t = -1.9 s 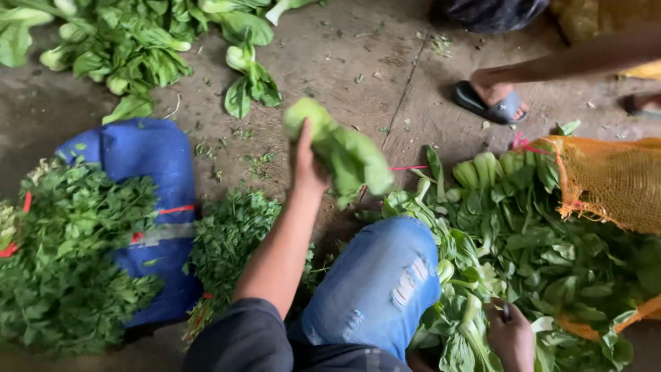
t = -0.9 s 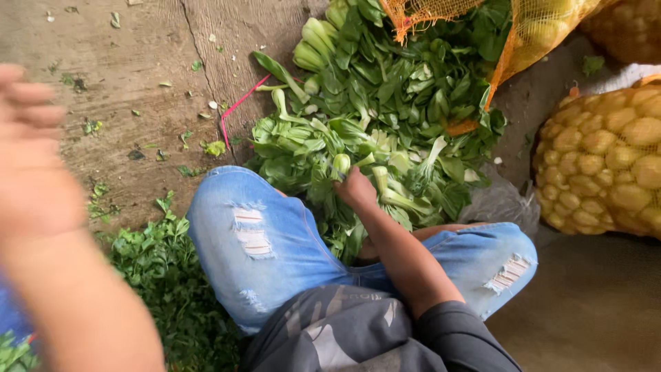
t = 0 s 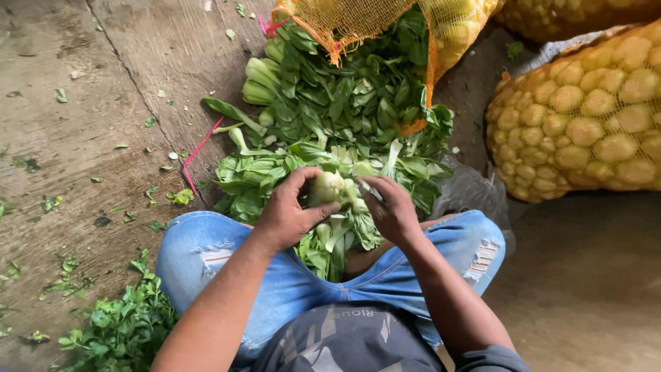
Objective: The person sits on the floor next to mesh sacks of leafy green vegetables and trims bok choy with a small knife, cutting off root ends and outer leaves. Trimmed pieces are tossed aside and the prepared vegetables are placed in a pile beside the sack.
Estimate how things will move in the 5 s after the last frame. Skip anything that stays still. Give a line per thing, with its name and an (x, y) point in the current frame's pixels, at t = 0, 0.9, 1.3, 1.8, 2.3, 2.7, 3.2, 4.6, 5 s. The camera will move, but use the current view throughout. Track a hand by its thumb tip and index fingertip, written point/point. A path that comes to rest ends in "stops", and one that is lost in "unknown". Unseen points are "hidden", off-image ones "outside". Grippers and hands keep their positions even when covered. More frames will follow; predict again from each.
small knife: (367, 188) (359, 196) (385, 159) (377, 174) (394, 145) (408, 143) (386, 145) (348, 187) (369, 189)
bok choy head: (324, 192) (329, 200) (297, 159) (197, 217) hidden hidden hidden hidden hidden
bok choy head: (263, 73) (263, 73) (263, 73) (263, 73) (263, 73) (273, 72) (281, 94) (337, 181) (327, 170)
left hand: (337, 209)/(325, 177) (341, 213)/(324, 184) (293, 156)/(276, 140) (127, 191)/(149, 182) (152, 13)/outside (258, 85)/(266, 57) (281, 116)/(270, 71) (342, 194)/(330, 162) (342, 181)/(315, 151)
right hand: (362, 198)/(355, 184) (358, 202)/(356, 190) (366, 175)/(360, 158) (370, 177)/(370, 172) (387, 156)/(390, 143) (401, 147)/(404, 138) (389, 154)/(388, 142) (351, 192)/(350, 182) (357, 195)/(349, 191)

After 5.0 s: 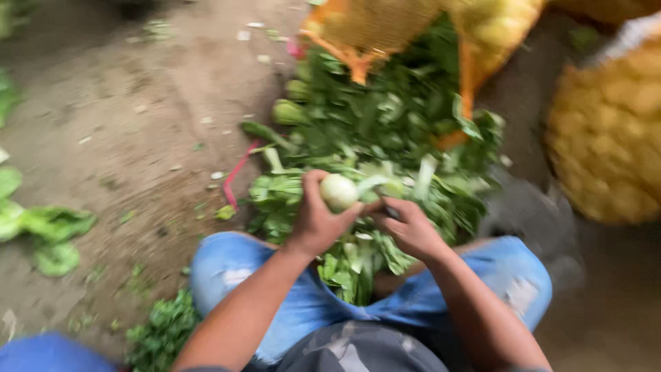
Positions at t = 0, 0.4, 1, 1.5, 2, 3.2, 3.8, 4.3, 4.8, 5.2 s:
small knife: (388, 210) (403, 174) (395, 187) (387, 194) (391, 162) hidden (404, 215) (425, 235) (457, 167) (457, 206)
bok choy head: (339, 193) (256, 140) (239, 259) (239, 256) hidden hidden hidden hidden hidden hidden
slender bok choy head: hidden hidden hidden hidden hidden hidden (373, 173) (382, 182) (379, 154) (334, 163)
left hand: (356, 203)/(327, 174) (218, 126)/(225, 117) (226, 240)/(231, 238) (209, 233)/(227, 226) unknown
right hand: (375, 217)/(367, 211) (387, 182)/(384, 177) (380, 190)/(382, 185) (367, 195)/(374, 189) (394, 171)/(401, 171) (448, 115)/(450, 104) (387, 171)/(384, 170) (399, 182)/(407, 176) (441, 180)/(457, 164) (443, 200)/(441, 194)

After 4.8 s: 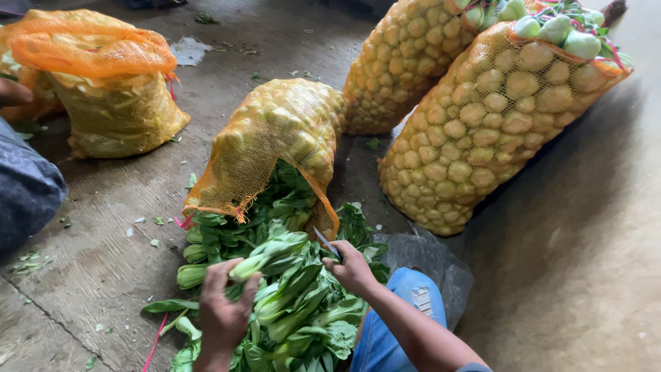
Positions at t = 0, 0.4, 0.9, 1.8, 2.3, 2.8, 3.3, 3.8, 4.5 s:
small knife: (328, 246) (343, 271) (329, 275) (299, 288) (305, 293) (322, 265) (350, 323) (348, 252) (342, 272)
slender bok choy head: (263, 258) (236, 283) (264, 284) (267, 297) (269, 305) (273, 306) (149, 307) (212, 294) (243, 295)
bok choy head: (284, 295) (284, 295) (284, 295) (284, 295) (284, 295) (284, 295) (284, 295) (261, 285) (235, 276)
left hand: (256, 276)/(240, 261) (234, 280)/(224, 270) (272, 285)/(262, 269) (279, 296)/(272, 288) (277, 302)/(284, 294) (279, 302)/(282, 292) (165, 289)/(147, 284) (232, 292)/(225, 279) (272, 290)/(247, 264)
right hand: (323, 259)/(328, 245) (331, 272)/(330, 269) (334, 283)/(327, 266) (284, 304)/(274, 276) (320, 287)/(303, 265) (322, 274)/(317, 264) (308, 363)/(307, 339) (333, 289)/(317, 273) (327, 277)/(322, 263)

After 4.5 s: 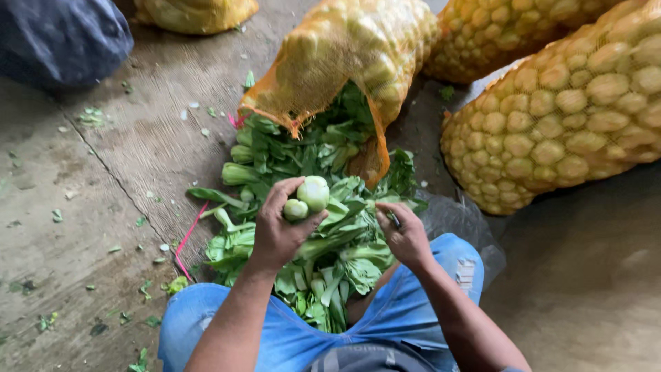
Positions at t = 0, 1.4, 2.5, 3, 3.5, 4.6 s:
small knife: (393, 218) (370, 206) (386, 186) (353, 203) (320, 220) (337, 225)
slender bok choy head: (295, 211) (324, 235) (134, 206) (133, 312) hidden hidden
bok choy head: (313, 193) (340, 212) (135, 183) (154, 299) hidden hidden
large bok choy head: hidden hidden hidden hidden (302, 229) (297, 204)
left hand: (324, 214)/(306, 182) (333, 231)/(331, 196) (100, 190)/(107, 171) (27, 324)/(40, 301) (8, 181)/outside (307, 216)/(288, 186)
right hand: (376, 218)/(374, 203) (380, 219)/(376, 206) (370, 202)/(370, 174) (335, 204)/(334, 182) (326, 230)/(322, 217) (316, 230)/(319, 203)

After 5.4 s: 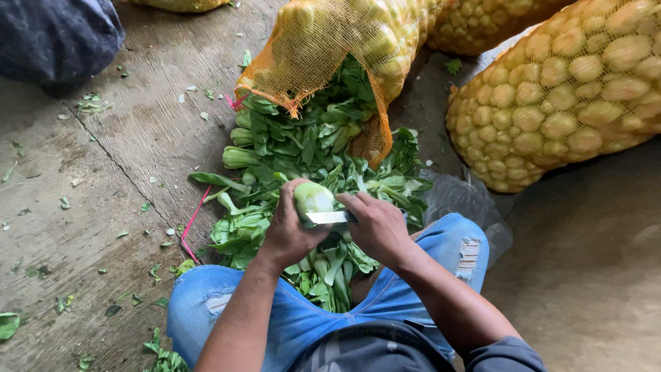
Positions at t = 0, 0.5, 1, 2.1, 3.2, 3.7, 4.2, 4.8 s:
small knife: (332, 217) (336, 211) (359, 218) (368, 222) (351, 219) (370, 214) (370, 155) (341, 187)
large bok choy head: (313, 202) (320, 210) (316, 204) (313, 219) (334, 217) (330, 207) (321, 186) (88, 268)
left hand: (330, 222)/(304, 181) (333, 230)/(313, 189) (338, 219)/(304, 186) (331, 234)/(320, 195) (352, 238)/(333, 200) (343, 226)/(325, 192) (338, 203)/(318, 167) (50, 254)/(39, 261)
right hand: (350, 219)/(339, 197) (353, 218)/(344, 200) (343, 225)/(344, 193) (381, 219)/(366, 193) (364, 223)/(353, 207) (353, 217)/(351, 197) (346, 175)/(342, 169) (336, 202)/(337, 197)

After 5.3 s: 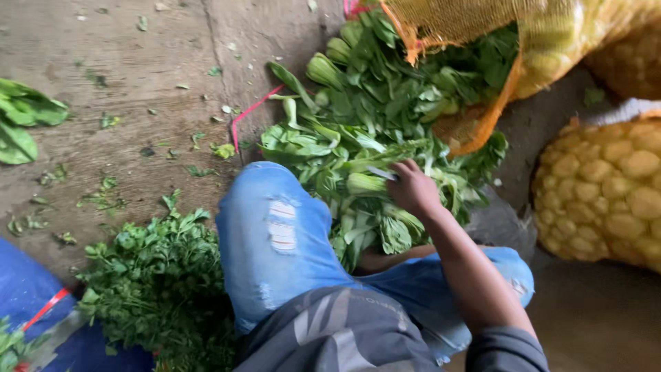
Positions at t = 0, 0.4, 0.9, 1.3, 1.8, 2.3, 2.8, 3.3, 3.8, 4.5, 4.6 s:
small knife: (383, 174) (383, 179) (436, 208) (416, 212) (415, 214) (435, 230) (440, 218) (431, 224) (441, 217) (406, 217) (409, 215)
bok choy head: (367, 185) (371, 183) (419, 183) (414, 201) (412, 209) (407, 207) (398, 215) (384, 215) (392, 206) (397, 214) (398, 215)
left hand: (52, 173)/(50, 173) (139, 136)/(132, 108) (424, 209)/(409, 163) (413, 220)/(409, 180) (406, 227)/(411, 194) (409, 226)/(405, 187) (393, 230)/(404, 203) (388, 202)/(393, 193) (390, 208)/(402, 192) (398, 229)/(401, 195) (399, 231)/(404, 196)
right hand: (387, 185)/(389, 169) (385, 191)/(384, 176) (405, 211)/(417, 188) (431, 224)/(433, 198) (427, 227)/(427, 203) (409, 230)/(429, 197) (436, 229)/(440, 203) (408, 220)/(410, 202) (428, 220)/(434, 204) (414, 231)/(418, 208) (412, 232)/(416, 210)

